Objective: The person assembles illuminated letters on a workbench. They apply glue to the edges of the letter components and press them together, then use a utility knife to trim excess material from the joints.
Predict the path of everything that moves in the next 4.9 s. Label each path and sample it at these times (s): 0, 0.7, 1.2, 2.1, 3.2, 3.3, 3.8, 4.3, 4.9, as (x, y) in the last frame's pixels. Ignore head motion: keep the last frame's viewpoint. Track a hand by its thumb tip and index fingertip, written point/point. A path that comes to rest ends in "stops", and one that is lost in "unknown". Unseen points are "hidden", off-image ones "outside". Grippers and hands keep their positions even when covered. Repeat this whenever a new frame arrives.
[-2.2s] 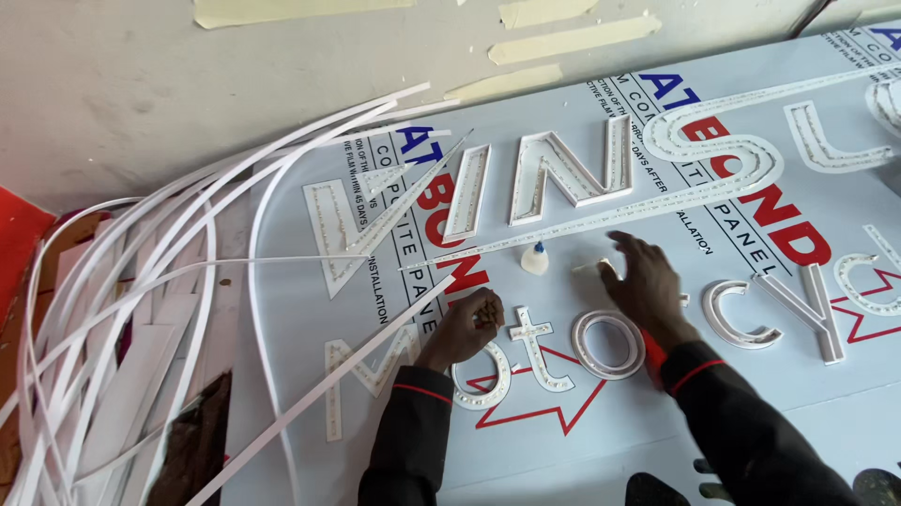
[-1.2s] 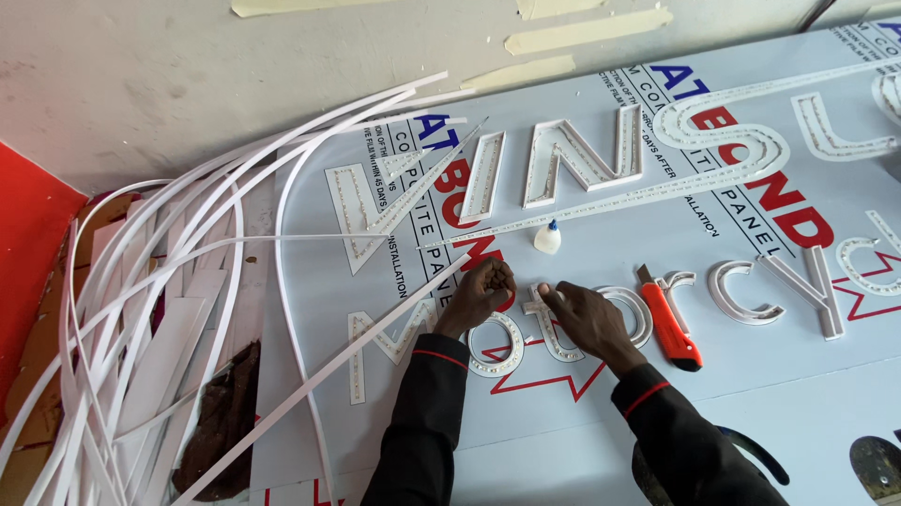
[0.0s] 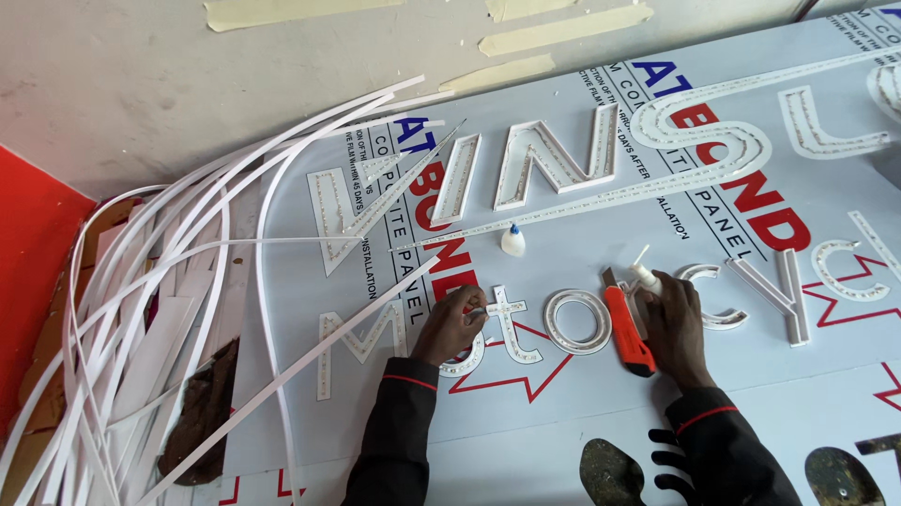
white spray bottle with long nozzle: (648, 278) (646, 283) (646, 282) (646, 282) (645, 281) (653, 268) (656, 237) stops
orange utility knife: (626, 326) (626, 326) (626, 326) (626, 326) (626, 326) (626, 326) (622, 315) (630, 337) (708, 232)
long white plastic strip: (293, 370) (293, 370) (293, 370) (295, 378) (292, 364) (282, 370) (299, 376) (366, 413) (386, 425)
left hand: (487, 319)/(486, 303) (489, 320)/(487, 301) (490, 321)/(486, 305) (408, 293)/(401, 275) (421, 298)/(426, 290) (421, 300)/(426, 291) (426, 297)/(426, 295) (477, 337)/(488, 323) (519, 405)/(535, 382)
right hand: (647, 295)/(652, 275) (644, 298)/(651, 278) (645, 301)/(654, 280) (648, 300)/(657, 282) (639, 297)/(647, 279) (643, 283)/(652, 255) (615, 358)/(623, 321) (638, 378)/(643, 332) (720, 260)/(735, 242)

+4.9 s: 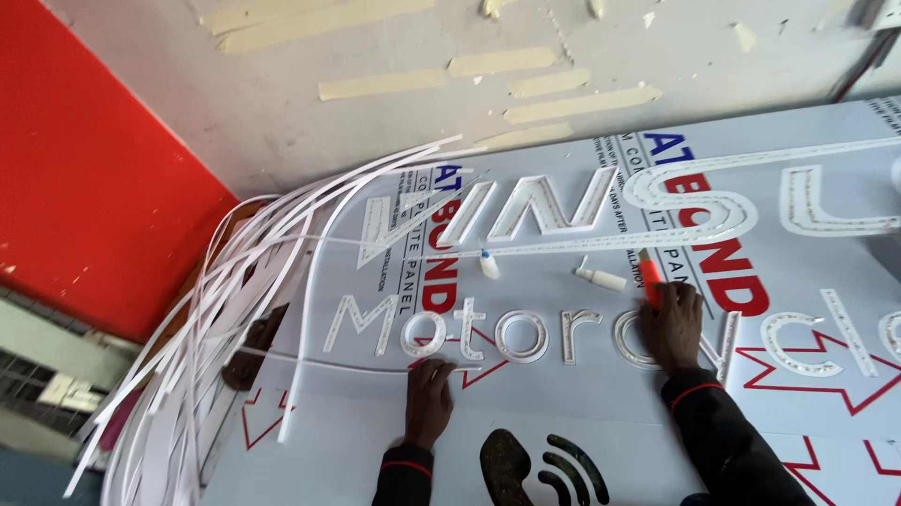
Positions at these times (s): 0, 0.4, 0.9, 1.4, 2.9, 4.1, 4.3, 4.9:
long white plastic strip: (345, 367) (364, 381) (354, 385) (327, 387) (427, 382) stops
short white plastic strip piece: hidden hidden hidden (471, 364) (465, 308) stops
left hand: (442, 380)/(456, 365) (460, 392)/(471, 381) (461, 392)/(468, 386) (434, 388)/(440, 384) (449, 306)/(451, 303) (462, 307)/(467, 296) stops
right hand: (645, 303)/(658, 289) (495, 384)/(485, 366) (494, 387)/(485, 381) (483, 361)/(497, 334) (484, 304)/(479, 299) (463, 315)/(465, 310) (456, 315)/(459, 311) (466, 316)/(463, 305)

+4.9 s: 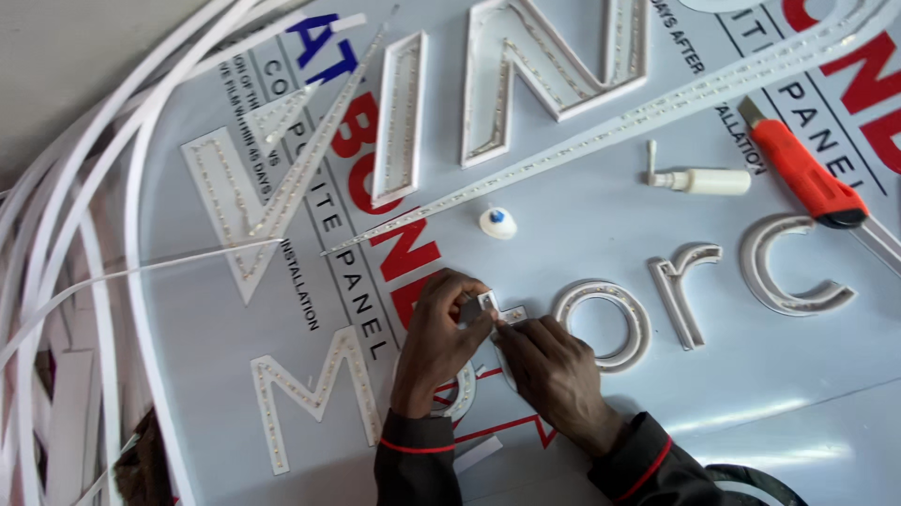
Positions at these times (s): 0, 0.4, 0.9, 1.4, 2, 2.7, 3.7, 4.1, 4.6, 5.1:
left hand: (493, 316)/(487, 298) (493, 310)/(490, 294) (497, 308)/(490, 293) (497, 305)/(492, 295) (496, 303)/(493, 293) (496, 301)/(495, 294) (491, 298)/(493, 297) stops

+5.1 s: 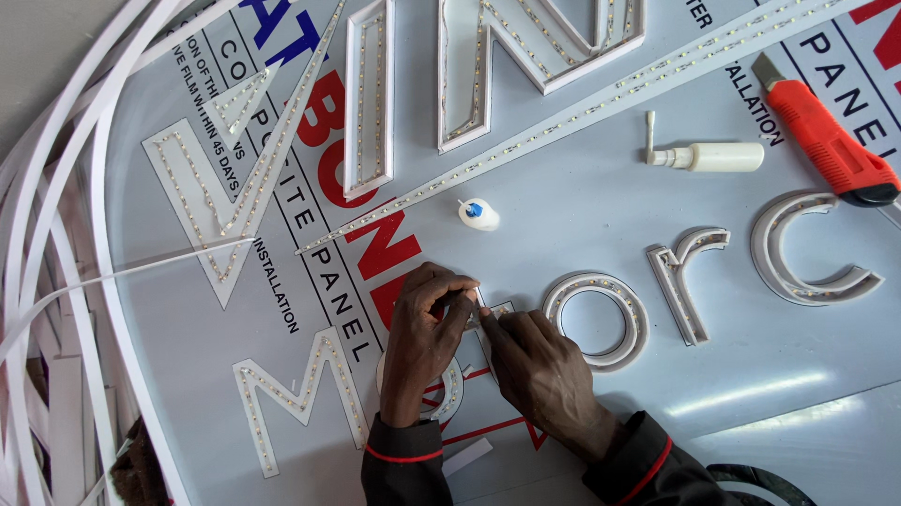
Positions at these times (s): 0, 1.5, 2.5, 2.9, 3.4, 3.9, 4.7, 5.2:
glue bottle with blue tip: (479, 214) (479, 214) (470, 216) (535, 221) (552, 231) (538, 239) (550, 227) (589, 199)
short white plastic strip piece: (477, 304) (480, 324) (479, 325) (487, 318) (481, 308) stops
right hand: (499, 337)/(481, 309) (524, 341)/(508, 308) (459, 233)/(456, 206) (519, 239)/(521, 213) (534, 224)/(533, 238) (516, 236)/(519, 243) (532, 218)/(535, 234) (578, 194)/(574, 192)

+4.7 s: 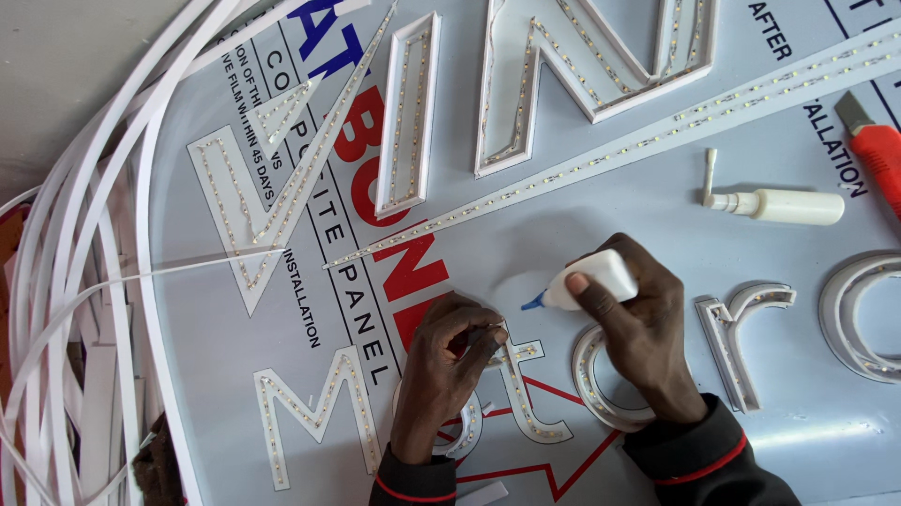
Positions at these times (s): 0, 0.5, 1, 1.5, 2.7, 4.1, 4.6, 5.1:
white spray bottle with long nozzle: (788, 207) (788, 207) (788, 207) (788, 207) (788, 207) (553, 443) (531, 403) (530, 408)
glue bottle with blue tip: (591, 281) (639, 259) (556, 464) (524, 429) (623, 432) (542, 276) stops
left hand: (503, 333)/(503, 326) (504, 340)/(502, 332) (488, 342)/(490, 344) (490, 338)/(486, 336) (497, 337)/(500, 327) (501, 348)/(504, 340) stops
right hand: (572, 272)/(573, 288) (629, 256)/(623, 249) (529, 469)/(537, 446) (538, 448)/(508, 425) (594, 438)/(640, 427) (523, 461)/(542, 423) (500, 403)/(538, 394) (506, 404)/(535, 401)

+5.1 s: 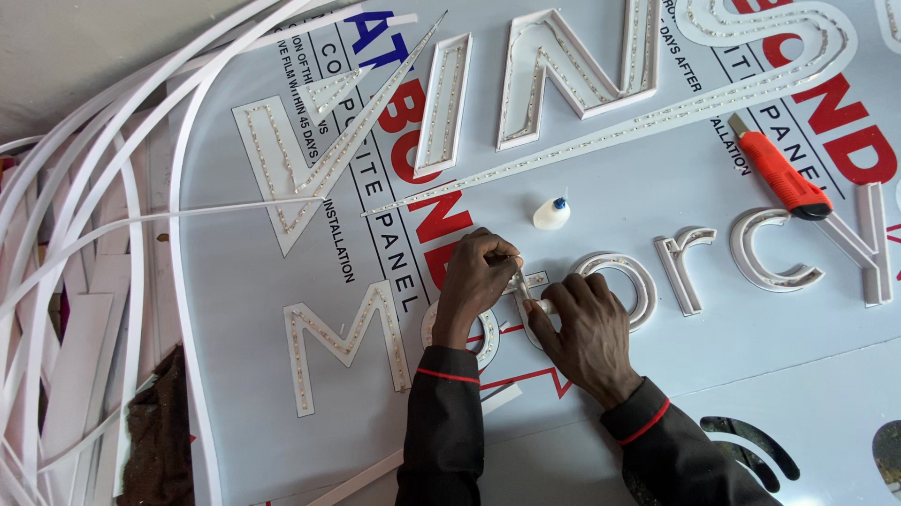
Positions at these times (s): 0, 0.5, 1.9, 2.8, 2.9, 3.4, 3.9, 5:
white spray bottle with long nozzle: (546, 306) (567, 279) (637, 210) stops
orange utility knife: (781, 171) (781, 171) (781, 171) (628, 238) (625, 247) (585, 259) (583, 260) (642, 242)
right hand: (528, 304)/(548, 305) (550, 271)/(562, 289) (722, 184)/(736, 169) (626, 255)/(616, 227) (627, 261)/(596, 247) (594, 270)/(584, 257) (596, 268)/(581, 256) (649, 255)/(634, 230)

